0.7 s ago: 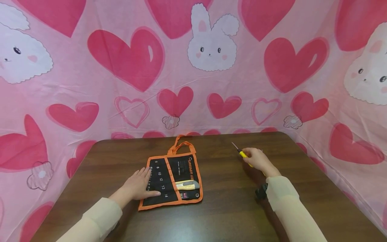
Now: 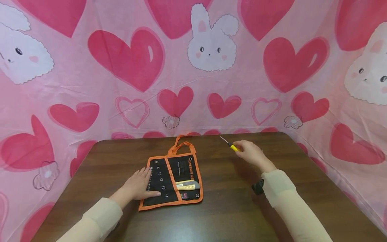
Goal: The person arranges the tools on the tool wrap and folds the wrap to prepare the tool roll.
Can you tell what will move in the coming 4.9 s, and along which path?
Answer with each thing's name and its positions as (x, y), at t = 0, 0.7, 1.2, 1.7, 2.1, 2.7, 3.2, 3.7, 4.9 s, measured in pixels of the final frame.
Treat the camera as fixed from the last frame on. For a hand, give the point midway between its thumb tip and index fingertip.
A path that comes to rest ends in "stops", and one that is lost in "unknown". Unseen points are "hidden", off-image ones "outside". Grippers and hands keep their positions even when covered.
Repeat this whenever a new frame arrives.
yellow-handled screwdriver: (233, 147) (218, 146) (209, 150) (201, 156) (198, 161) (194, 170) (193, 174) (189, 174) (181, 176)
right hand: (235, 149) (219, 148) (209, 153) (202, 159) (199, 164) (194, 172) (193, 176) (190, 176) (180, 178)

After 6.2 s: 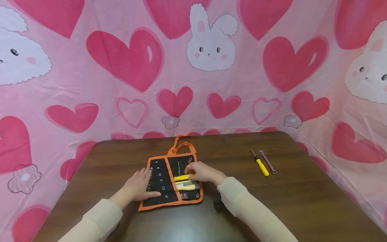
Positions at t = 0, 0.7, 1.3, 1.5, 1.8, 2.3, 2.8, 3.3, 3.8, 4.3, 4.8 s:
right hand: (185, 179) (183, 179) (183, 179) (182, 179) (184, 176) (191, 165) (201, 155) (214, 147) (231, 145) (244, 149) (254, 156)

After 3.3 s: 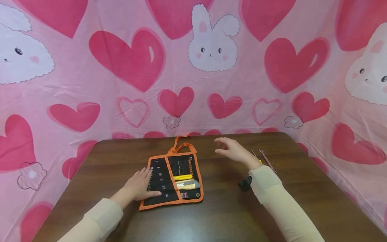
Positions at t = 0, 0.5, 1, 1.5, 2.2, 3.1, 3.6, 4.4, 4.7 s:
yellow-handled screwdriver: (259, 160) (259, 160) (259, 160) (259, 160) (260, 163) (258, 161) (253, 154) (239, 143) (233, 141)
right hand: (215, 147) (232, 145) (245, 149) (255, 156) (260, 165) (260, 163) (254, 154) (240, 143) (233, 141)

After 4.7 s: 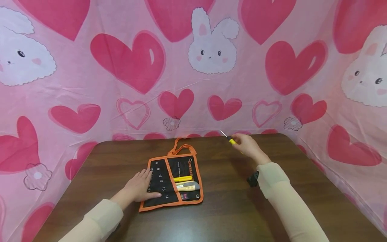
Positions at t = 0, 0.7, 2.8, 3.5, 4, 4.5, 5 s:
yellow-handled screwdriver: (232, 141) (213, 143) (190, 172) (184, 171) (181, 172) (179, 173) (178, 174)
right hand: (233, 142) (214, 144) (189, 174) (182, 174) (179, 175) (177, 175) (175, 175)

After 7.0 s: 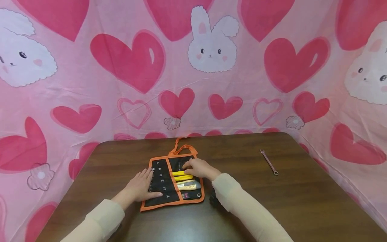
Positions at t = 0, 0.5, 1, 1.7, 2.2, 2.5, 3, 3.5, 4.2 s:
right hand: (182, 172) (184, 164) (190, 153) (207, 141) (225, 135) (235, 133) (250, 135) (260, 142) (268, 153)

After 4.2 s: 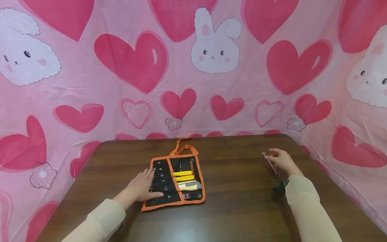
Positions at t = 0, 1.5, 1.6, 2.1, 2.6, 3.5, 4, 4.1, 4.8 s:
silver combination wrench: (270, 163) (269, 163) (268, 163) (264, 155) (255, 150) (235, 144) (223, 144) (219, 145) (199, 154)
right hand: (269, 155) (273, 170) (274, 170) (271, 162) (260, 155) (241, 147) (228, 148) (224, 148) (204, 156)

